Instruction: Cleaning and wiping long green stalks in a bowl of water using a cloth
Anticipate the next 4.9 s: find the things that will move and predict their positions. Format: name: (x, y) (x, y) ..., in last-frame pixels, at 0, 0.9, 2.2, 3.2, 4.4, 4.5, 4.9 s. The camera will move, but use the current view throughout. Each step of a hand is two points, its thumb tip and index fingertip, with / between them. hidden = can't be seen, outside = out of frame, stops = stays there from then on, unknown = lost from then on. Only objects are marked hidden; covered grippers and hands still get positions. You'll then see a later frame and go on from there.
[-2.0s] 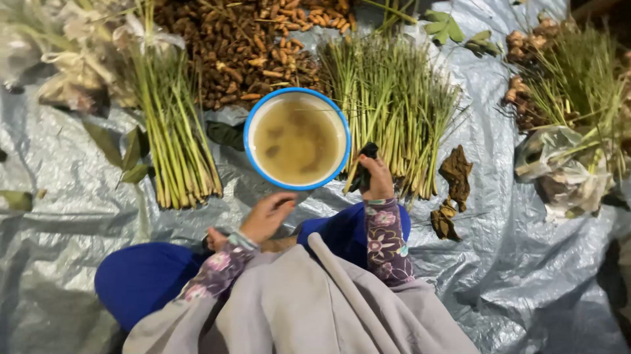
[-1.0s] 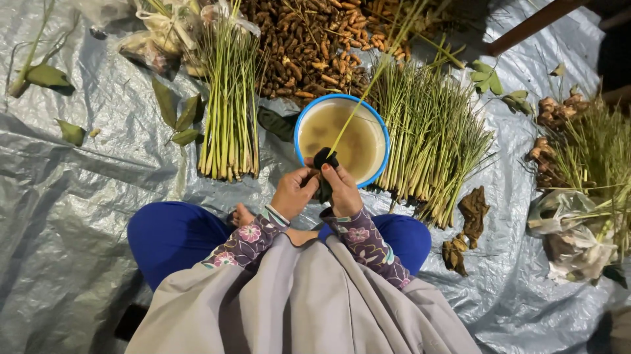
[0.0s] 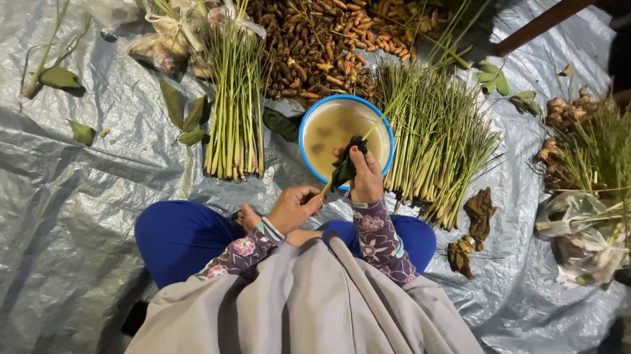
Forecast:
dark green cloth: (348, 160) (355, 159) (352, 158) (351, 160) (373, 153) (373, 152) (387, 148)
long green lemongrass stalk: (373, 129) (371, 138) (355, 152) (348, 161) (340, 171) stops
left hand: (322, 198)/(324, 195) (325, 199)/(327, 195) (319, 192)/(323, 196) (327, 182)/(331, 179) (313, 195)/(317, 192) (313, 195)/(317, 193) (307, 197)/(310, 197)
right hand: (353, 145)/(346, 146) (364, 144)/(355, 142) (360, 145)/(351, 143) (356, 146)/(349, 144) (380, 139)/(372, 136) (383, 137)/(373, 136) (397, 134)/(388, 133)

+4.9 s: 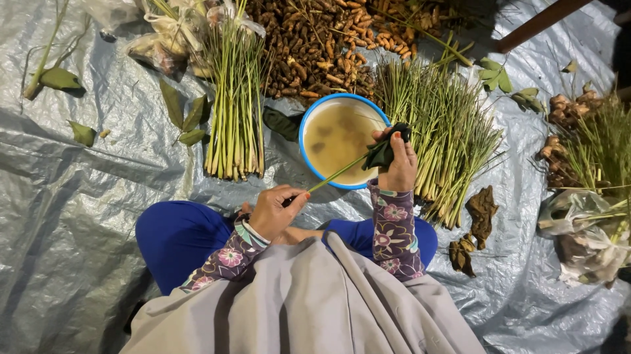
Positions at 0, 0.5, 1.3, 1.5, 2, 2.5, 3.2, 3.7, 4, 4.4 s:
dark green cloth: (386, 147) (394, 145) (402, 148) (355, 163) (327, 171) (329, 170) (341, 166) (349, 162) (353, 160) (363, 157)
long green lemongrass stalk: (337, 173) (334, 176) (300, 174) (308, 164) (325, 167) (324, 166) (324, 176) (323, 179) (321, 183) (319, 188)
left hand: (307, 196)/(309, 196) (301, 197)/(305, 198) (292, 186)/(294, 187) (302, 175)/(305, 174) (318, 180)/(319, 179) (315, 182)/(318, 182) (313, 189)/(317, 190) (312, 194)/(314, 194) (307, 197)/(313, 197) (303, 202)/(309, 201)
right hand: (397, 132)/(388, 131) (408, 130)/(399, 128) (427, 140)/(410, 128) (376, 153)/(356, 143) (324, 164)/(318, 161) (330, 160)/(324, 158) (345, 151)/(339, 149) (353, 148)/(347, 144) (359, 147)/(354, 143) (370, 142)/(363, 139)

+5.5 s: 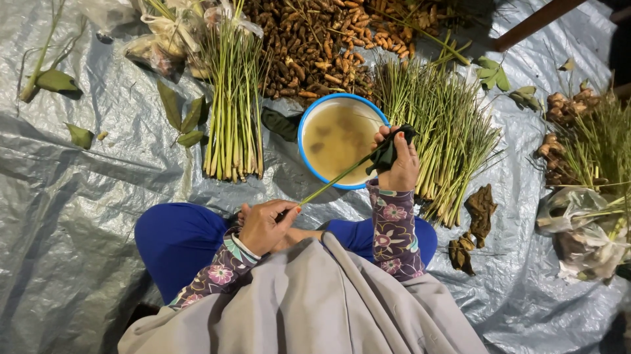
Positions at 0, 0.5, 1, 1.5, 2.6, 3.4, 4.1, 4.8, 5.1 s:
dark green cloth: (389, 148) (399, 147) (358, 158) (323, 170) (357, 151) (361, 150) (386, 145) (417, 141) (328, 163)
long green lemongrass stalk: (317, 192) (317, 192) (303, 160) (325, 159) (337, 168) (340, 168) (332, 179) (279, 141) (278, 124)
left hand: (296, 207)/(302, 207) (295, 208)/(300, 207) (298, 167)/(307, 172) (313, 170)/(316, 179) (315, 186)/(318, 198) (319, 187)/(325, 188) (308, 196)/(313, 199) (280, 162)/(284, 164) (286, 138)/(290, 144)
right hand: (399, 132)/(392, 127) (412, 131)/(405, 126) (380, 146)/(359, 136) (315, 155)/(312, 150) (362, 138)/(354, 134) (366, 137)/(359, 133) (397, 128)/(389, 124) (438, 132)/(426, 123) (338, 138)/(318, 141)

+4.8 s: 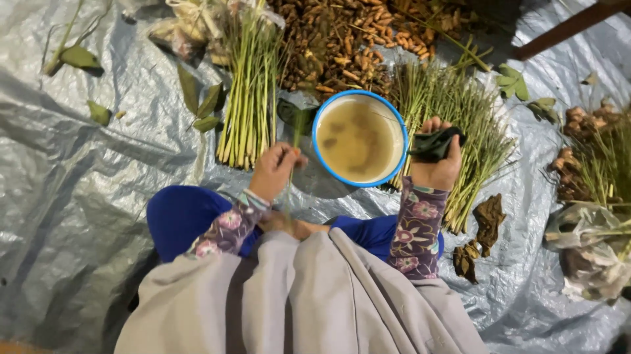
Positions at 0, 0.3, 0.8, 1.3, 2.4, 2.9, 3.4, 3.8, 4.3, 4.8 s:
dark green cloth: (435, 144) (345, 158) (318, 163) (318, 167) (333, 170) (341, 166) (358, 165) (385, 152) (328, 158) (338, 155)
long green lemongrass stalk: (298, 133) (299, 116) (321, 111) (308, 103) (293, 83) (262, 153) (261, 167) (265, 167) (305, 158) (312, 174)
left hand: (298, 154)/(301, 157) (306, 131)/(309, 137) (323, 129)/(321, 129) (315, 110)/(313, 115) (295, 113)/(261, 83) (284, 158)/(286, 157) (286, 166)/(289, 166) (281, 170)/(291, 173) (316, 155)/(319, 161) (324, 171)/(325, 174)
right hand: (457, 136)/(446, 126) (358, 134)/(337, 136) (313, 141)/(309, 148) (312, 151)/(307, 166) (329, 163)/(320, 172) (336, 175)/(337, 175) (354, 171)/(349, 172) (375, 156)/(373, 154) (336, 139)/(331, 139) (337, 141)/(329, 141)

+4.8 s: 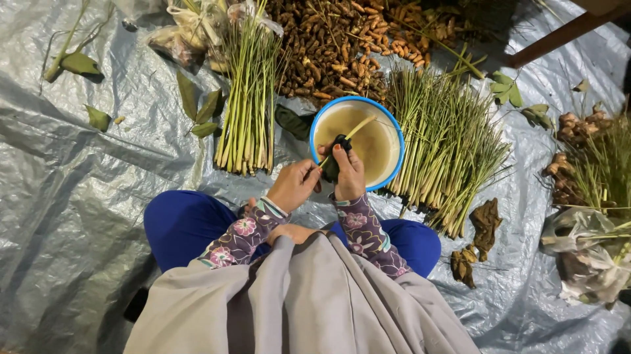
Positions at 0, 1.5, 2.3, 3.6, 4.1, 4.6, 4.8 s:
dark green cloth: (335, 157) (367, 151) (333, 160) (369, 149) (373, 155) (368, 163) (380, 154)
long green lemongrass stalk: (310, 176) (305, 192) (317, 175) (297, 201) (273, 181) (270, 170) (278, 172)
left hand: (321, 173)/(323, 176) (317, 188)/(320, 191) (319, 167)/(321, 179) (309, 193)/(308, 206) (290, 179)/(289, 182) (285, 171)/(288, 171) (289, 168)/(293, 168)
right hand: (334, 143)/(327, 144) (387, 132)/(373, 134) (342, 148)/(332, 143) (373, 135)/(370, 131) (373, 147)/(374, 145) (376, 147)/(374, 148) (401, 136)/(387, 142)

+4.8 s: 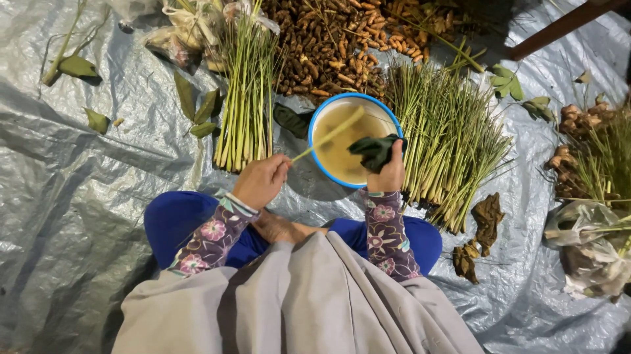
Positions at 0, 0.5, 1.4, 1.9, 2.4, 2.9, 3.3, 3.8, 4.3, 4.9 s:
dark green cloth: (376, 151) (329, 162) (369, 150) (348, 168) (329, 173) (324, 180) (341, 159) (335, 162) (350, 157) (362, 153)
long green lemongrass stalk: (274, 172) (305, 175) (281, 191) (252, 145) (276, 76) (295, 69) (351, 89) (374, 99) (376, 124) (374, 141)
left hand: (284, 169)/(289, 168) (313, 169)/(315, 169) (303, 189)/(302, 190) (271, 148)/(269, 151) (314, 157)/(293, 128) (303, 140)/(310, 139) (316, 162)/(320, 172) (320, 183)/(315, 190) (320, 194)/(319, 195) (313, 201)/(313, 198)
right hand: (395, 133)/(382, 138) (331, 150)/(323, 147) (373, 137)/(372, 135) (344, 161)/(348, 158) (333, 158)/(326, 160) (321, 168)/(319, 165) (362, 148)/(339, 134) (337, 150)/(329, 144) (355, 144)/(347, 140) (369, 140)/(364, 135)

